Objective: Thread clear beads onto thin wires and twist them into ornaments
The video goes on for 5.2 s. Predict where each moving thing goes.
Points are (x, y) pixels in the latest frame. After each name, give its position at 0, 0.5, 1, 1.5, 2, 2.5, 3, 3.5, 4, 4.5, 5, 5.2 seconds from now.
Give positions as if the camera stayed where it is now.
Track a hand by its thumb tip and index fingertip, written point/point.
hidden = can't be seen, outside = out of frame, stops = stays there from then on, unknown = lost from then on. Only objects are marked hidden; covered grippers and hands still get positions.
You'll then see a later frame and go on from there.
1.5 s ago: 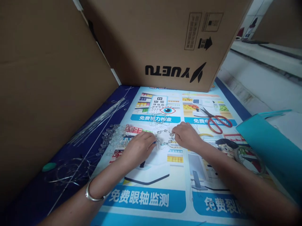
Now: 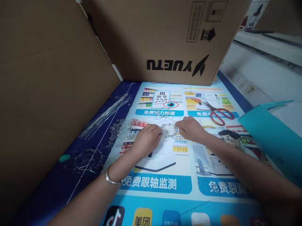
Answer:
left hand: (161, 135)/(163, 134) (159, 133)/(162, 135) (158, 130)/(162, 126) (164, 139)/(165, 125) (163, 140)/(163, 125) (163, 143)/(164, 136) (164, 143)/(164, 139) (165, 147)/(166, 139) (164, 149)/(165, 139) (163, 150)/(165, 140) (163, 149)/(166, 141) (164, 149)/(169, 142)
right hand: (181, 128)/(177, 127) (181, 128)/(180, 130) (181, 127)/(173, 123) (178, 131)/(170, 122) (178, 133)/(171, 123) (176, 137)/(171, 125) (174, 138)/(171, 125) (173, 138)/(171, 124) (173, 138)/(171, 125) (173, 138)/(171, 126) (177, 132)/(173, 124) (176, 140)/(171, 125)

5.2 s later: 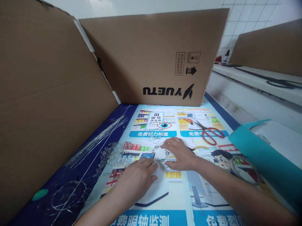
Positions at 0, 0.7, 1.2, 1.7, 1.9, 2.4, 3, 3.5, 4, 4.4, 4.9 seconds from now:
left hand: (155, 175)/(160, 167) (154, 178)/(159, 170) (154, 179)/(156, 173) (152, 189)/(159, 175) (160, 205)/(164, 191) outside outside outside outside (185, 218)/(180, 224) (180, 215)/(173, 220)
right hand: (167, 164)/(162, 147) (172, 155)/(170, 153) (173, 154)/(171, 153) (175, 149)/(172, 144) (178, 146)/(179, 146) (162, 161)/(167, 165) (196, 190)/(193, 190) (202, 212)/(207, 210) (188, 200)/(190, 200) (173, 181)/(175, 181) (175, 162)/(168, 160)

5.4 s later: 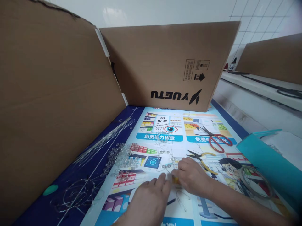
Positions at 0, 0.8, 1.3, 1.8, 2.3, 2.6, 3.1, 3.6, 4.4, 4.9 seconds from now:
left hand: (160, 196)/(167, 190) (149, 170)/(156, 164) (153, 160)/(161, 152) (159, 157)/(167, 150) (159, 157)/(164, 152) (160, 158)/(165, 152) (160, 159)/(166, 154) (158, 153)/(162, 148) (166, 136)/(167, 130) (163, 146)/(163, 138)
right hand: (180, 176)/(174, 176) (180, 174)/(172, 174) (180, 176)/(174, 175) (183, 166)/(177, 163) (181, 163)/(177, 159) (181, 162)/(177, 160) (180, 163)/(177, 160) (183, 163)/(178, 160) (183, 162)/(179, 160) (199, 145)/(194, 143)

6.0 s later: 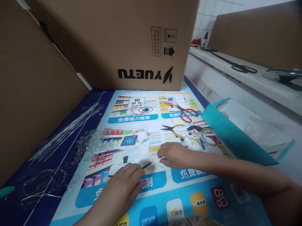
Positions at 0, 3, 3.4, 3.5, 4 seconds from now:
right hand: (161, 160)/(161, 158) (161, 183)/(163, 180) (159, 182)/(160, 179) stops

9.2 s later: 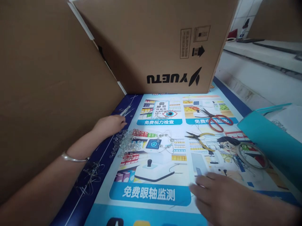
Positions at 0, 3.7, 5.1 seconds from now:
few thin straight silver wires: hidden (109, 100) (145, 134)

